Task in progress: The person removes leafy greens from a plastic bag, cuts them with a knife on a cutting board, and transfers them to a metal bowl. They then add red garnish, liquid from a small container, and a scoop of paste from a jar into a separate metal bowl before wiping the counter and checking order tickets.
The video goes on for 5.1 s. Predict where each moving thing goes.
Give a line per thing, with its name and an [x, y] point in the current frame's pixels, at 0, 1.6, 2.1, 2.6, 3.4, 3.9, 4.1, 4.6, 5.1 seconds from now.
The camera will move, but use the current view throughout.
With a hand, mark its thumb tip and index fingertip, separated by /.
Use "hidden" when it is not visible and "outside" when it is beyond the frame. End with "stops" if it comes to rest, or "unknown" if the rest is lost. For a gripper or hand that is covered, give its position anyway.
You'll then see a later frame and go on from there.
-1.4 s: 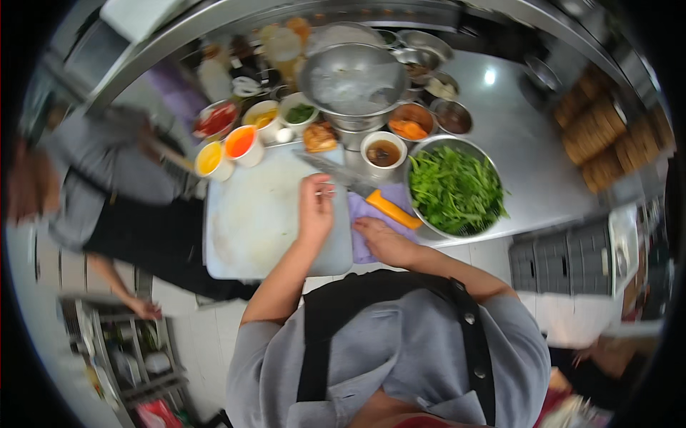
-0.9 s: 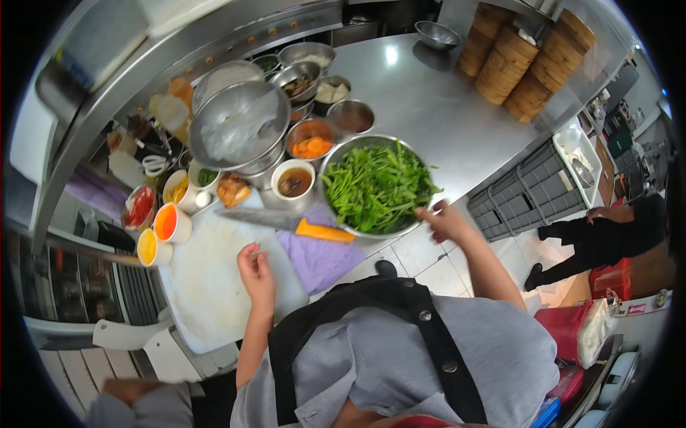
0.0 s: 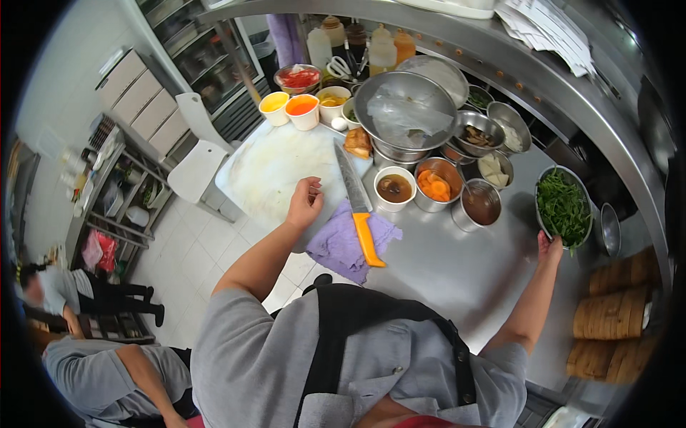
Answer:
metal bowl of leafy greens: [564, 208] [549, 188] stops
small steel mixing bowl: hidden [663, 154] hidden hidden [311, 183] stops
metal dish of red pepper strips: [298, 78] [298, 78] [298, 78] [298, 78] [292, 76] [280, 127] [276, 122] [300, 79] [301, 78]
pinch of red pepper strips: hidden hidden hidden hidden hidden [288, 123] [276, 114] [315, 98] [310, 139]
left hand: [320, 196]/[318, 180] [319, 194]/[321, 187] [328, 194]/[330, 186] [290, 107]/[287, 103] [279, 89]/[277, 88] [273, 139]/[271, 141] [269, 135]/[268, 135] [293, 87]/[291, 87] [294, 78]/[296, 88]

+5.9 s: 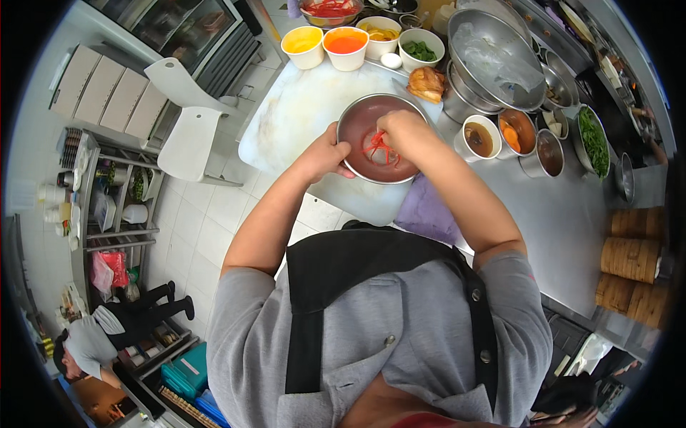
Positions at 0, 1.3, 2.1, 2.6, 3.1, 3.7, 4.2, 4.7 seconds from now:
small steel mixing bowl: [383, 139] [270, 130] [126, 256] [104, 263] [93, 264] [89, 260] stops
pinch of red pepper strips: [379, 146] [276, 131] [132, 254] [109, 260] [97, 262] [92, 260] stops
left hand: [350, 146]/[348, 128] [248, 151]/[252, 126] [135, 274]/[134, 269] [112, 277]/[112, 277] [101, 275]/[101, 277] [95, 270]/[96, 272] [92, 266]/[94, 270] [91, 265]/[94, 269]
right hand: [388, 137]/[386, 134] outside [85, 183]/[82, 184] [88, 205]/[87, 205] [74, 237]/[75, 238] [82, 237]/[82, 238] [76, 238]/[76, 239] [77, 241]/[77, 241]

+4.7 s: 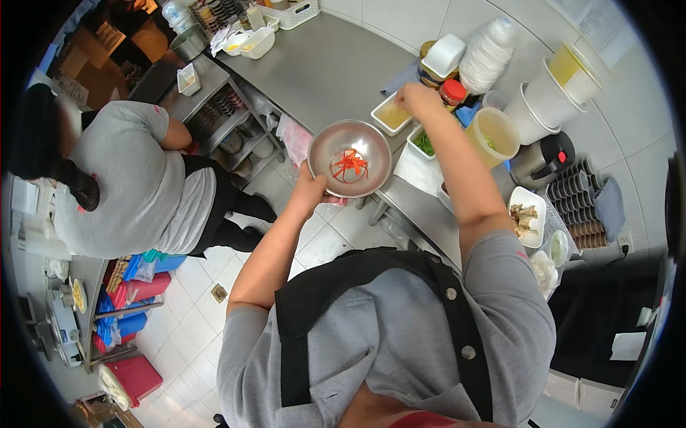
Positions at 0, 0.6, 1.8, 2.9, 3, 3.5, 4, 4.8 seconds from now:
small steel mixing bowl: [349, 159] [350, 152] [241, 392] outside outside outside outside outside
pinch of red pepper strips: [348, 165] [350, 157] [246, 385] outside outside outside outside outside
pinch of shredded ginger: [394, 104] [379, 91] hidden outside outside outside outside outside
left hand: [323, 176]/[317, 161] [327, 170]/[319, 153] [255, 402]/[241, 395] outside outside outside outside outside
right hand: [400, 98]/[400, 96] [392, 89]/[388, 82] [245, 394]/[241, 394] unknown

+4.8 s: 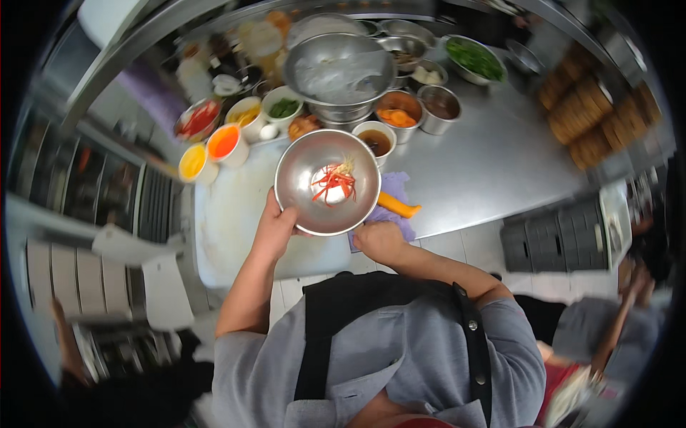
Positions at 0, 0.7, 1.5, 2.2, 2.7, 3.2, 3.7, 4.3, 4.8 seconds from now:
small steel mixing bowl: [327, 182] [412, 169] [436, 160] stops
pinch of red pepper strips: [333, 183] [406, 169] [429, 170] stops
pinch of shredded ginger: [343, 169] [415, 152] [435, 157] stops
small glass jar of paste: hidden hidden hidden hidden [267, 77] [280, 170] [288, 200] [379, 178] [397, 172]
small metal spoon: hidden hidden hidden hidden hidden hidden [289, 188] [403, 178] [434, 163]
left hand: [295, 208]/[291, 184] [382, 194]/[364, 173] [296, 149]/[284, 144] [273, 81]/[255, 81] [272, 73]/[244, 68] [284, 165]/[240, 154] [317, 204]/[273, 201] [388, 189]/[367, 162] [408, 185]/[381, 157]
right hand: [358, 243]/[361, 228] [458, 188]/[452, 186] [466, 157]/[462, 143] [464, 176]/[465, 158] [464, 175]/[465, 159] [462, 164]/[461, 148] [464, 142]/[458, 134] [409, 178]/[398, 173] [441, 164]/[432, 159]

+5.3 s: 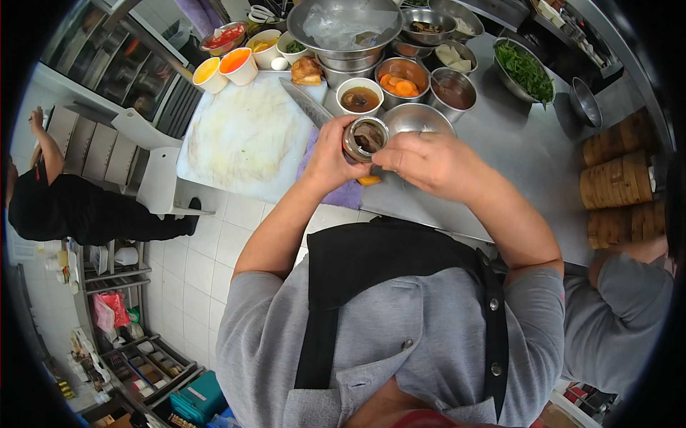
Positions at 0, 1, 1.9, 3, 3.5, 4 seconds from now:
small metal spoon: [371, 152] [395, 138] [455, 118] [436, 145] [436, 144] [449, 129]
left hand: [369, 163]/[357, 118] [376, 168]/[361, 127] [374, 160]/[349, 126] [366, 162]/[341, 127] [368, 161]/[343, 126] [372, 160]/[351, 123]
right hand: [398, 173]/[384, 159] [400, 136]/[391, 137] [479, 121]/[471, 117] [446, 157]/[441, 146] [447, 155]/[443, 148] [464, 137]/[460, 130]

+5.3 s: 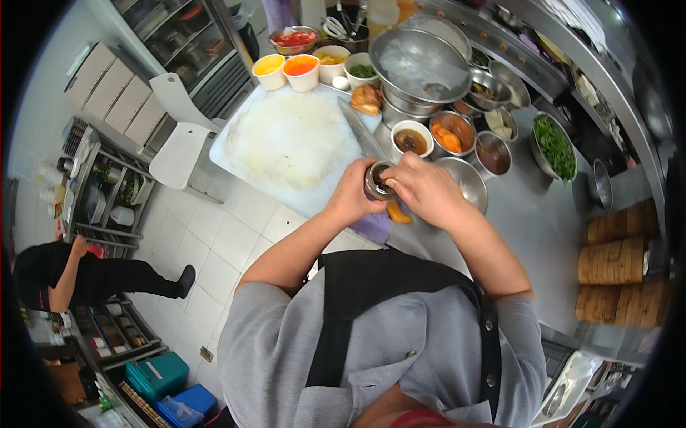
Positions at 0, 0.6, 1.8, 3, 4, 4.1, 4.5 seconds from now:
small glass jar of paste: [381, 181] [355, 50] [364, 41] hidden hidden hidden hidden
small metal spoon: [387, 179] [366, 47] [371, 38] hidden hidden hidden hidden
purple cloth: [374, 224] [374, 224] [374, 224] [376, 202] [339, 199] [302, 173] [323, 149]
knife with orange handle: [370, 150] [370, 150] [370, 150] [370, 150] [377, 171] [368, 171] [335, 190]
left hand: [387, 200]/[375, 161] [365, 65]/[347, 41] [371, 55]/[353, 37] [373, 202]/[357, 190] [317, 193]/[312, 186] [280, 178]/[273, 168] [331, 166]/[323, 148]
right hand: [397, 186]/[393, 179] [447, 231]/[446, 214] [444, 255]/[469, 243] [457, 243]/[463, 234] [383, 224]/[388, 181] [383, 229]/[386, 186] [363, 236]/[355, 199]

